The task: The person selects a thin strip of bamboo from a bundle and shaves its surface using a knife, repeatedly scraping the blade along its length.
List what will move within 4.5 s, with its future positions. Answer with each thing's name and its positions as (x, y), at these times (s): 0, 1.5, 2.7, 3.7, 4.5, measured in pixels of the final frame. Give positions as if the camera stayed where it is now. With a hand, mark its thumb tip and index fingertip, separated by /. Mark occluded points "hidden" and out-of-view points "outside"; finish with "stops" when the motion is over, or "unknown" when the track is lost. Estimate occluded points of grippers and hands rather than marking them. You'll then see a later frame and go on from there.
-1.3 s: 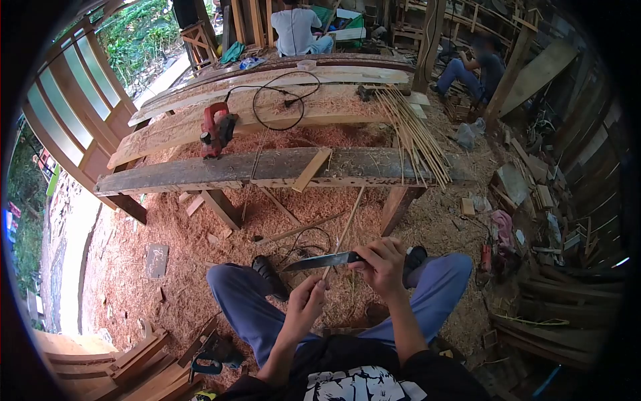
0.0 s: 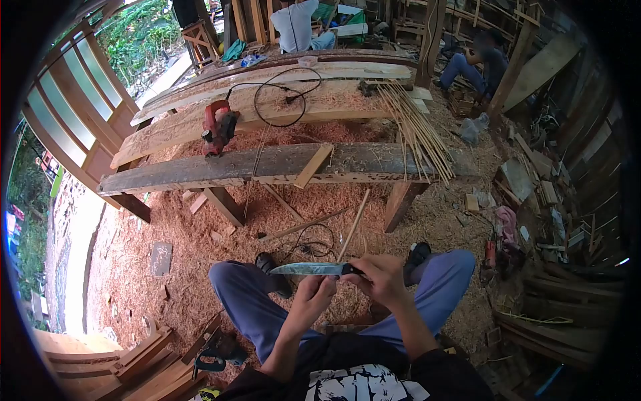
black-handled knife: (322, 269) (338, 247) (345, 249) (356, 234) (351, 232)
thin bamboo strip: (340, 255) (338, 259) (330, 259) (337, 273) (347, 272)
left hand: (330, 274)/(332, 286) (330, 266)/(335, 273) (325, 267)/(328, 278) (335, 274)/(339, 283) (348, 268)/(355, 274)
right hand: (342, 277)/(350, 263) (354, 254)/(366, 241) (362, 258)/(373, 248) (372, 245)/(377, 238) (369, 244)/(379, 229)

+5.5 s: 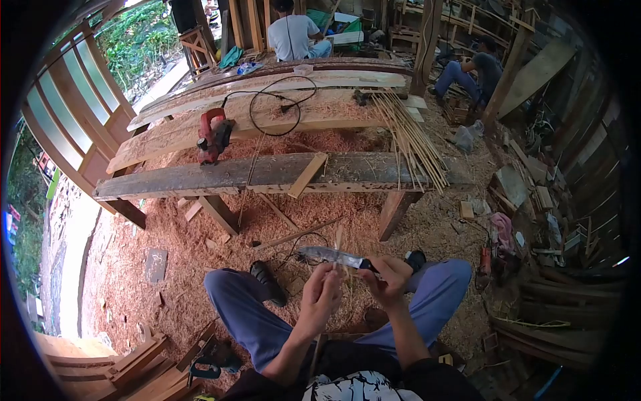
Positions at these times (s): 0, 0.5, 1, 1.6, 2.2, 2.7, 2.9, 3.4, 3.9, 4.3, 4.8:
black-handled knife: (345, 259) (347, 257) (348, 254) (316, 273) (376, 245) (326, 261) (333, 259) (332, 255) (353, 243) (313, 280) (377, 241)
thin bamboo strip: (330, 282) (323, 288) (324, 283) (327, 274) (295, 278) (329, 270) (327, 272) (332, 272) (326, 275) (327, 272) (310, 278)
left hand: (334, 272)/(341, 272) (324, 276)/(333, 278) (320, 277)/(329, 281) (325, 278)/(330, 285) (293, 287)/(301, 294) (326, 281)/(334, 285) (320, 282)/(327, 287) (328, 278)/(334, 281) (320, 277)/(328, 282) (323, 281)/(328, 289) (303, 283)/(306, 295)
right hand: (357, 268)/(367, 259) (360, 267)/(371, 255) (362, 258)/(361, 260) (335, 280)/(343, 266) (383, 257)/(391, 254) (343, 272)/(354, 261) (350, 266)/(363, 255) (344, 262)/(354, 256) (364, 253)/(373, 247) (332, 284)/(340, 270) (375, 258)/(386, 252)

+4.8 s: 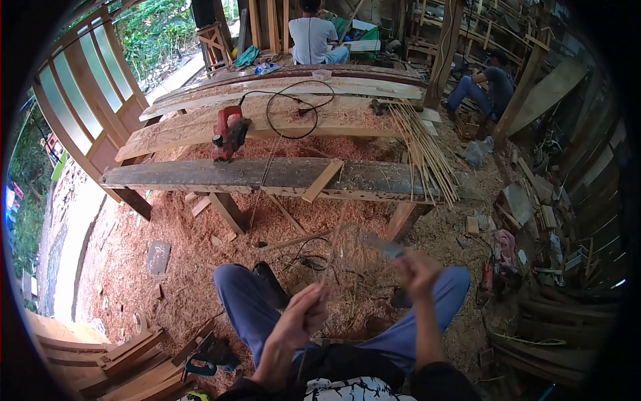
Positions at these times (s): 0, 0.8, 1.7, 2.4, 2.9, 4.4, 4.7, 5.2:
black-handled knife: (391, 250) (355, 262) (338, 283) (415, 249) (334, 276) (383, 262) (357, 280) (372, 252)
thin bamboo strip: (324, 283) (344, 283) (347, 283) (286, 283) (347, 278) (320, 288) (334, 285) (334, 291)
left hand: (318, 287)/(320, 299) (338, 289)/(340, 300) (343, 287)/(349, 292) (286, 289)/(292, 295) (340, 281)/(345, 291) (319, 289)/(331, 290) (333, 282)/(342, 283) (332, 290)/(337, 294)
right hand: (389, 266)/(399, 261) (371, 271)/(384, 260) (355, 287)/(365, 276) (426, 256)/(431, 259) (349, 285)/(361, 272) (394, 271)/(401, 267) (368, 287)/(378, 279) (378, 266)/(392, 257)

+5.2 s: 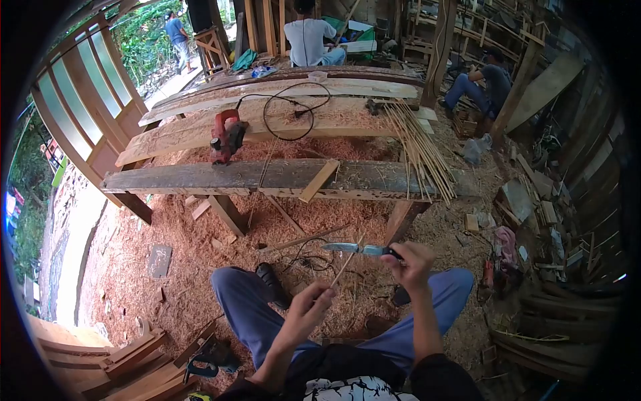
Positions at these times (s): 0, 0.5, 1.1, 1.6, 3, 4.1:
black-handled knife: (367, 250) (334, 259) (342, 261) (396, 234) (404, 227) (381, 247)
thin bamboo strip: (330, 289) (338, 281) (338, 290) (312, 281) (371, 261) (358, 273)
left hand: (327, 287)/(332, 292) (340, 279)/(350, 278) (342, 284)/(348, 290) (313, 272)/(321, 274) (373, 245)/(377, 251) (358, 264)/(361, 271)
right hand: (373, 263)/(387, 254) (351, 270)/(365, 259) (361, 266)/(370, 251) (412, 240)/(416, 237) (417, 232)/(422, 226) (394, 250)/(403, 239)

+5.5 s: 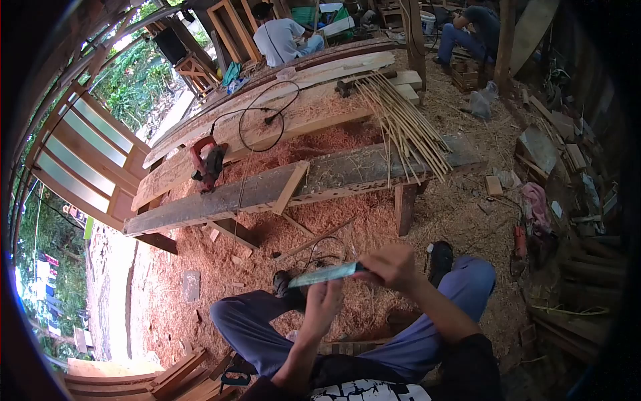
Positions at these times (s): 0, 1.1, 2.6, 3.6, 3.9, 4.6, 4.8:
black-handled knife: (335, 273) (355, 257) (342, 265) (374, 242) (370, 243) (347, 271) (342, 273)
thin bamboo strip: (330, 291) (338, 279) (340, 281) (316, 291) (316, 289) (348, 286) (346, 285)
left hand: (334, 272)/(340, 283) (334, 264)/(339, 280) (341, 270)/(349, 277) (312, 290)/(317, 296) (314, 282)/(318, 290) (351, 274)/(356, 280) (347, 276)/(354, 282)
right hand: (355, 274)/(367, 257) (371, 263)/(383, 251) (360, 265)/(372, 251) (394, 242)/(407, 236) (384, 246)/(399, 241) (363, 274)/(372, 260) (358, 276)/(369, 261)

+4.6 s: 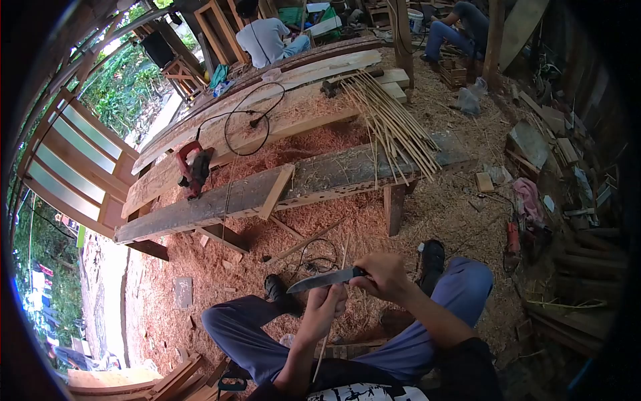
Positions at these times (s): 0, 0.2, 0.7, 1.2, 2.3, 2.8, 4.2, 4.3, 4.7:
black-handled knife: (335, 277) (329, 280) (373, 227) (335, 278) (334, 285) (402, 208) (331, 281) (330, 279) (382, 220)
thin bamboo strip: (335, 292) (333, 292) (291, 301) (333, 293) (318, 304) (301, 306) (336, 293) (333, 292) (295, 302)
left hand: (338, 280)/(344, 286) (335, 282)/(342, 288) (290, 289)/(299, 294) (331, 283)/(340, 286) (321, 285)/(326, 286) (307, 292)/(313, 296) (334, 284)/(343, 291) (332, 284)/(341, 290) (292, 297)/(301, 300)
right hand: (350, 280)/(360, 265) (345, 282)/(357, 266) (384, 233)/(395, 230) (350, 280)/(362, 263) (347, 288)/(359, 270) (400, 217)/(410, 216) (346, 285)/(356, 267) (346, 284)/(357, 266) (391, 226)/(399, 224)

